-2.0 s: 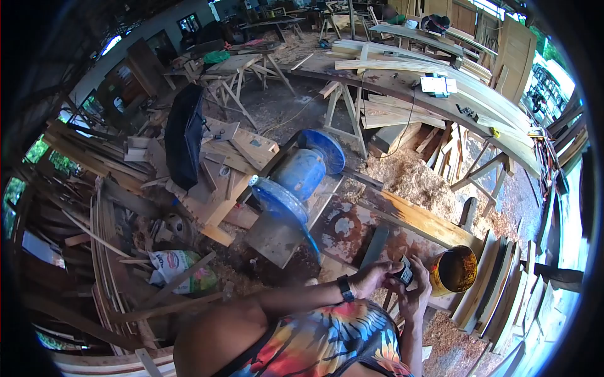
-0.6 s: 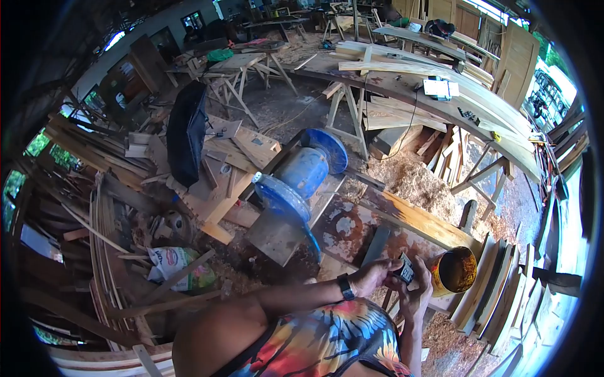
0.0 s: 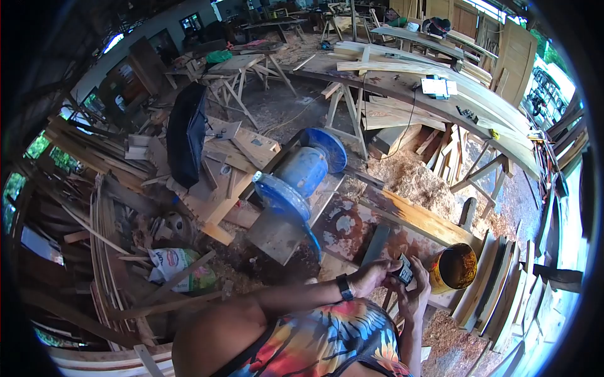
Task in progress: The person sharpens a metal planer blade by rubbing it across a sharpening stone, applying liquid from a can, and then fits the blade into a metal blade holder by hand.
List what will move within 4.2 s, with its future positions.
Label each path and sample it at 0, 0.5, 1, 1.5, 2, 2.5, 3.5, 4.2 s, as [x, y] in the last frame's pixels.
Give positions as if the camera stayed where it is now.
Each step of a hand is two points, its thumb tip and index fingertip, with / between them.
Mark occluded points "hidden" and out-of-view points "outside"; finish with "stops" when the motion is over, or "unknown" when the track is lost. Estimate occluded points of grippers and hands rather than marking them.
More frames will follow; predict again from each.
metal blade holder with planer blades: [404, 271] [400, 268] [399, 271] [438, 272] [456, 273] [457, 265] [462, 260] [464, 265]
left hand: [395, 262]/[403, 268] [381, 264]/[390, 258] [390, 259]/[408, 260] [435, 265]/[438, 265] [432, 280]/[431, 274] [420, 276]/[422, 279] [461, 265]/[461, 263] [463, 272]/[462, 266]
right hand: [396, 280]/[413, 260] [398, 282]/[417, 259] [400, 285]/[416, 263] [430, 279]/[445, 258] [460, 271]/[461, 265] [453, 270]/[453, 267] [459, 272]/[467, 263] [459, 276]/[469, 267]

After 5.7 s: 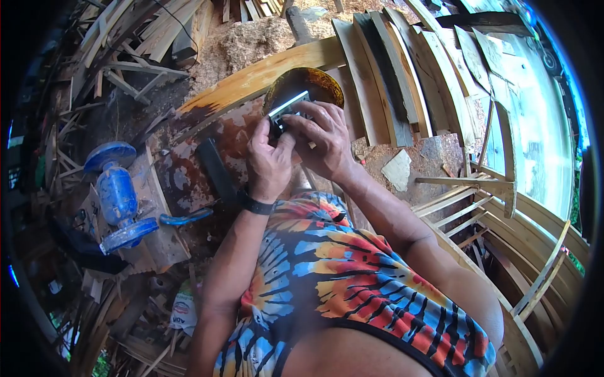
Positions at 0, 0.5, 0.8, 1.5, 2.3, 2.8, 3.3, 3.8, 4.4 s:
right hand: [297, 137]/[287, 117] [300, 135]/[296, 113] [303, 132]/[300, 106] [307, 129]/[306, 105] [317, 120]/[318, 96] [316, 120]/[321, 95] [317, 124]/[320, 87] stops

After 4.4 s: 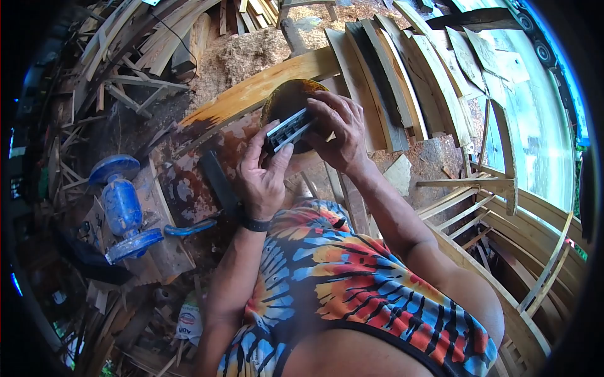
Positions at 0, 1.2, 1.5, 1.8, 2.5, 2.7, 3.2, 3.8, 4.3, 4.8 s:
metal blade holder with planer blades: [291, 130] [284, 135] [283, 138] [277, 131] [271, 124] [293, 124] [301, 119] [294, 123] [289, 97] [287, 112]
dark rectangular sharpening stone: [221, 184] [221, 184] [221, 184] [221, 184] [221, 184] [221, 184] [221, 184] [221, 184] [201, 184] [205, 196]
left hand: [288, 146]/[278, 124] [290, 146]/[281, 128] [289, 146]/[283, 128] [285, 138]/[280, 123] [271, 129]/[270, 117] [258, 147]/[248, 132] [238, 187]/[216, 176] [249, 206]/[225, 192] [239, 177]/[222, 163] [209, 176]/[207, 169]
right hand: [310, 135]/[311, 101] [292, 150]/[277, 121] [292, 149]/[278, 123] [290, 144]/[276, 116] [285, 131]/[274, 112] [291, 126]/[285, 112] [303, 121]/[299, 118] [304, 126]/[287, 122] [287, 106]/[283, 90] [280, 119]/[282, 101]

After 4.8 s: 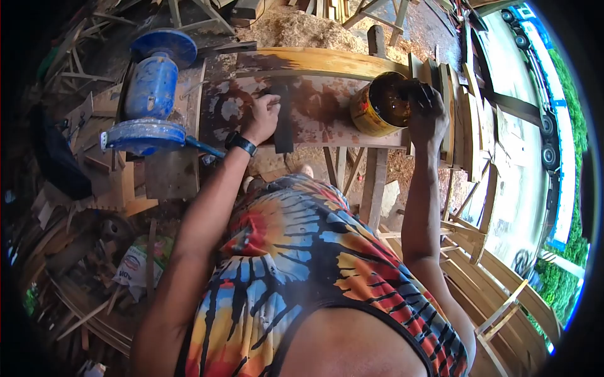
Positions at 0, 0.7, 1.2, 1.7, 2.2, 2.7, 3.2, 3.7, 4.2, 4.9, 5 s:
metal blade holder with planer blades: [415, 92] [301, 96] [397, 98] [393, 96] [410, 89] [308, 94] [288, 120] [293, 130] [287, 96] [276, 123] [273, 102]
left hand: [280, 106]/[279, 99] [287, 114]/[289, 113] [293, 134]/[285, 113] [289, 118]/[277, 95] [295, 139]/[287, 113] [297, 128]/[289, 102] [276, 134]/[272, 112] [277, 135]/[274, 124] [274, 101]/[272, 93] [274, 124]/[259, 108] [271, 110]/[257, 96]
right hand: [408, 94]/[415, 84] [298, 102]/[303, 94] [401, 97]/[399, 80] [392, 99]/[388, 90] [405, 90]/[414, 78] [307, 96]/[312, 83] [300, 113]/[309, 100] [303, 135]/[311, 128] [295, 108]/[302, 96] [284, 129]/[293, 116] [281, 117]/[291, 106]

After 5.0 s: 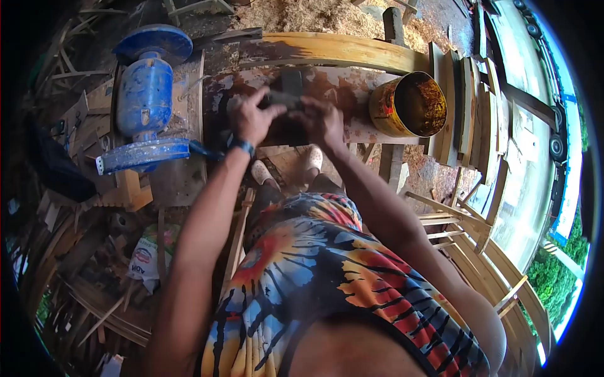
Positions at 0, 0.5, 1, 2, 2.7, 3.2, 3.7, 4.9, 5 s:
metal blade holder with planer blades: [285, 101] [277, 86] [278, 85] [281, 100] [293, 101] [296, 100] [303, 98] [311, 104] [313, 91]
dark rectangular sharpening stone: [293, 106] [293, 106] [293, 106] [294, 126] stops
left hand: [283, 109]/[266, 92] [282, 96]/[261, 78] [285, 88]/[262, 75] [301, 146]/[278, 136] [286, 109]/[274, 96] [288, 110]/[276, 99] [294, 109]/[286, 95] [298, 112]/[295, 101] [300, 100]/[297, 89]
right hand: [295, 119]/[305, 104] [288, 103]/[299, 90] [288, 95]/[298, 83] [291, 111]/[297, 96] [306, 116]/[311, 99] [300, 116]/[312, 98] [305, 115]/[319, 99] [308, 116]/[325, 101] [308, 103]/[325, 90]

